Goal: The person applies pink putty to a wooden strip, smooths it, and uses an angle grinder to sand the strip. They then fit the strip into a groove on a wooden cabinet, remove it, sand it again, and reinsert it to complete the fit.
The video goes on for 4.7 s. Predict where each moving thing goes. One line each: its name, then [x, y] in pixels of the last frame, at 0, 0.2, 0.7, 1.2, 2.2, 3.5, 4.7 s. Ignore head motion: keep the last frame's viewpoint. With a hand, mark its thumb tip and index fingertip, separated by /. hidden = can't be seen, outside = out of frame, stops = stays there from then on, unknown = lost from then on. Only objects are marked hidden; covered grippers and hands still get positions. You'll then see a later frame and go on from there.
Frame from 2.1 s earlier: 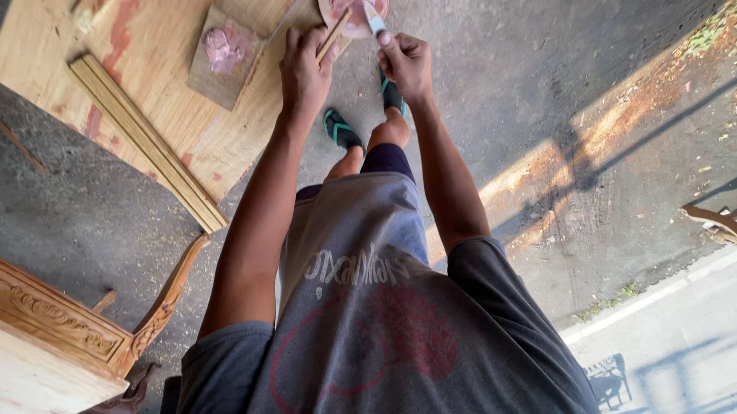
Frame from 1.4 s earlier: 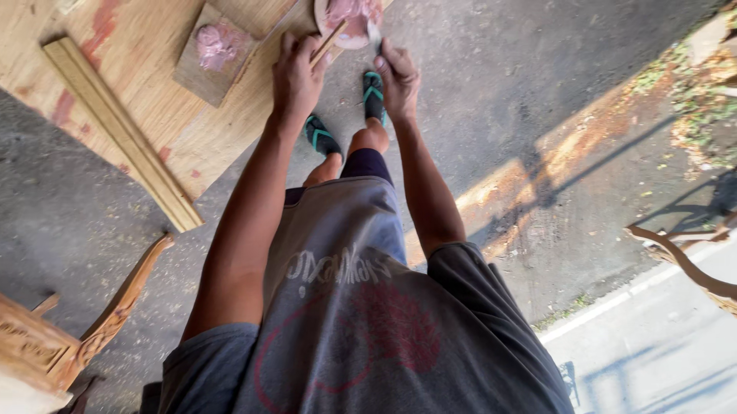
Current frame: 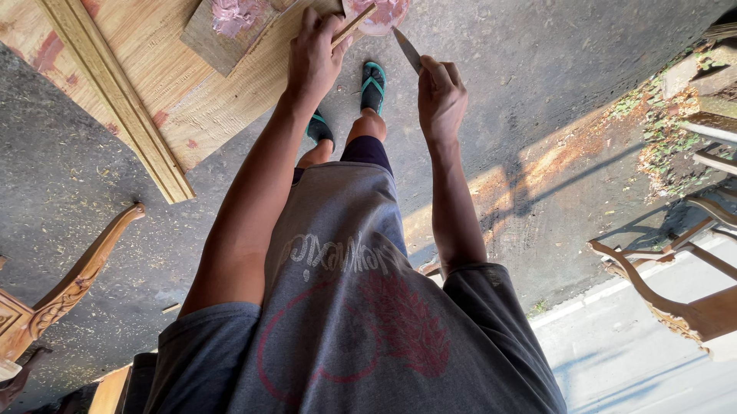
thin wooden strip: [354, 25] [353, 24] [355, 24] [350, 25] [266, 145] [343, 277] [348, 242]
putty knife with dark handle: [410, 53] [412, 46] [448, 24] [465, 53] [490, 98] outside outside
round wooden paddle with pink putty: [377, 10] [376, 7] outside outside outside stops
left hand: [350, 37]/[339, 22] [351, 37]/[340, 20] [352, 37]/[343, 23] [347, 41]/[338, 23] [277, 152]/[275, 154] [346, 268]/[348, 269] [356, 245]/[357, 242]
right hand: [423, 69]/[422, 61] [430, 65]/[430, 51] [456, 50]/[449, 30] [473, 147]/[475, 159] [470, 108]/[482, 120] [487, 25]/outside outside

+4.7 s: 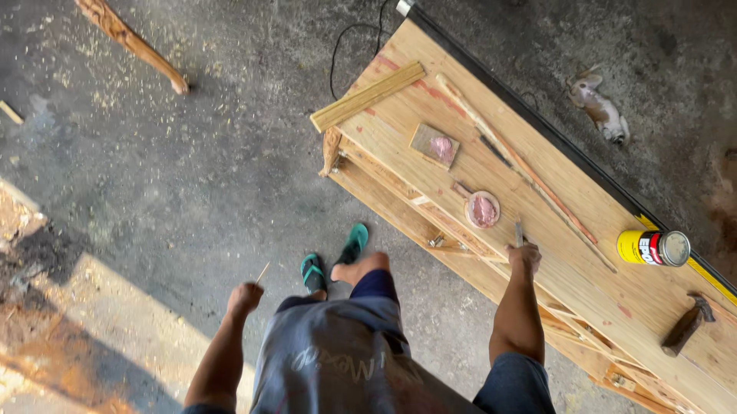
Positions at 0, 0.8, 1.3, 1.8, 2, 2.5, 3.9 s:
thin wooden strip: [261, 274] [266, 250] [277, 248] [274, 247] [275, 251] stops
left hand: [264, 281]/[261, 284] [273, 258]/[267, 263] [276, 254]/[272, 259] [274, 251]/[271, 260] [271, 251]/[270, 261] [273, 254]/[269, 258] [274, 261]/[269, 266]

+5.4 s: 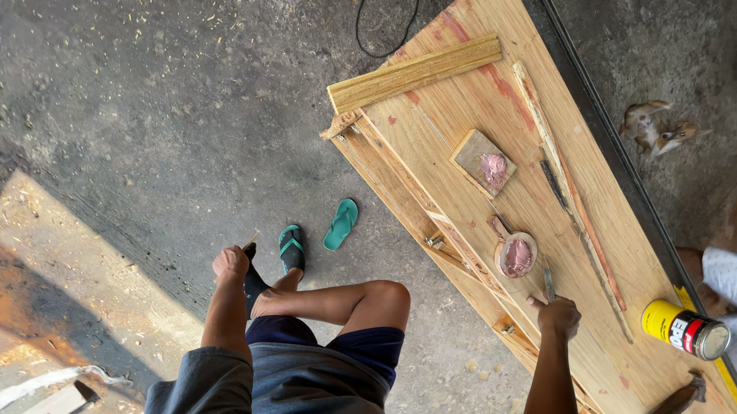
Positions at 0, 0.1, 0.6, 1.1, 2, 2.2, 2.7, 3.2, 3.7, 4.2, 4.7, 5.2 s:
thin wooden strip: [251, 239] [249, 238] [266, 233] [280, 233] [475, 273] [502, 281] [511, 334] outside outside outside outside outside
putty knife with dark handle: [549, 285] [547, 283] [540, 279] [537, 298] [525, 284] [531, 290] [534, 299] [534, 299] [534, 299] [534, 299] [534, 299] hidden
left hand: [242, 247]/[235, 249] [252, 249]/[238, 245] [257, 241]/[255, 240] [267, 239]/[270, 234] [441, 257]/[441, 255] [462, 255]/[466, 256] [467, 290]/[474, 288] [505, 405]/[510, 405] outside outside outside outside
right hand: [526, 296]/[546, 295] [528, 295]/[549, 299] [521, 294]/[552, 303] [536, 298]/[547, 296] [523, 301]/[550, 293] [531, 303]/[569, 295] [507, 380]/[531, 372] outside outside outside outside outside

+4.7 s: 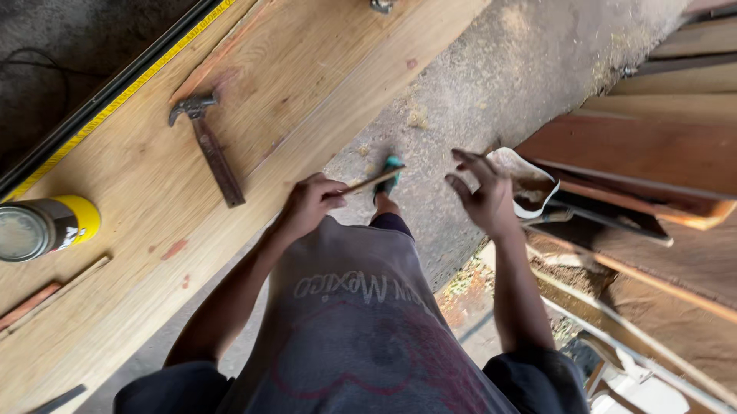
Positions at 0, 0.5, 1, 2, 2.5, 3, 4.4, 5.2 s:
thin wooden strip: [366, 184] [363, 67] [384, 24] outside outside hidden outside outside
left hand: [343, 203]/[344, 190] [361, 118]/[354, 115] [400, 74]/[389, 78] outside outside outside [443, 16]/[447, 12] [451, 9]/[452, 7]
right hand: [444, 177]/[452, 152] outside outside outside outside outside [535, 14]/[529, 1] [532, 17]/[529, 6]

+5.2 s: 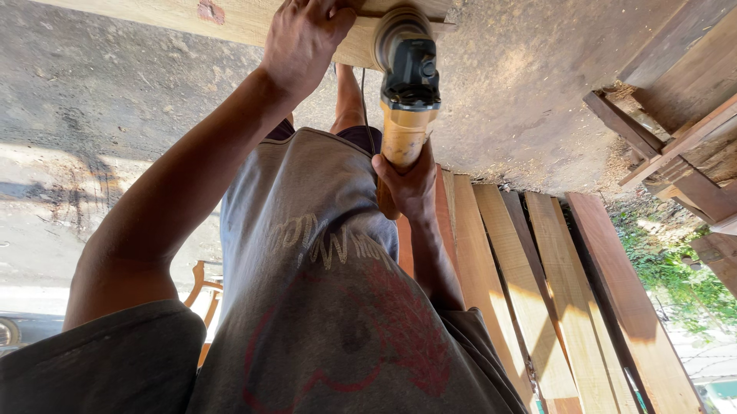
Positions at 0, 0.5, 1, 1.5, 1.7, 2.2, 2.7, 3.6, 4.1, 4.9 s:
thin wooden strip: [371, 14] [375, 14] [385, 16] [380, 14] [387, 13] [389, 13] [377, 14] [357, 12] [377, 30] [363, 4]
yellow angle grinder: [407, 115] [405, 117] [409, 117] [394, 118] [423, 117] [420, 120] [406, 116] [394, 117] [478, 136] [408, 115]
left hand: [340, 19]/[342, 19] [337, 18]/[339, 18] [328, 1]/[339, 15] [308, 13]/[312, 32] [309, 16]/[313, 31] [310, 17]/[312, 31] [305, 15]/[312, 28] [311, 16]/[317, 23] [321, 27]/[315, 40] [311, 20]/[320, 14]
right hand: [376, 156]/[401, 137] [374, 156]/[400, 136] [378, 157]/[401, 140] [370, 160]/[396, 136] [388, 155]/[413, 137] [386, 158]/[409, 140] [376, 157]/[397, 138] [367, 158]/[390, 136] [432, 172]/[457, 155] [374, 159]/[401, 130]

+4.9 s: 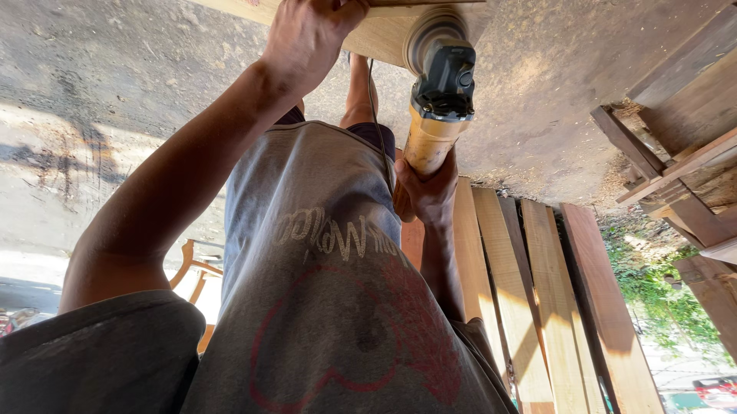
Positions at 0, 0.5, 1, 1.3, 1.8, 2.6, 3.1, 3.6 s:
thin wooden strip: [415, 3] [411, 0] [391, 4] [396, 5] [404, 5] [411, 27] [411, 26] [413, 17]
yellow angle grinder: [436, 120] [423, 112] [423, 110] [430, 108] [441, 107] [508, 142] [493, 140] [459, 128]
left hand: [348, 10]/[358, 5] [350, 16]/[360, 5] [350, 9]/[356, 14] [352, 10]/[356, 14] [348, 4]/[351, 18] [358, 26]/[349, 27] [358, 22]/[349, 28] [359, 12]/[351, 18]
right hand: [397, 161]/[426, 134] [389, 154]/[415, 129] [389, 153]/[415, 128] [393, 150]/[417, 129] [404, 148]/[430, 127] [463, 169]/[478, 156] [449, 170]/[464, 155] [415, 166]/[440, 146]

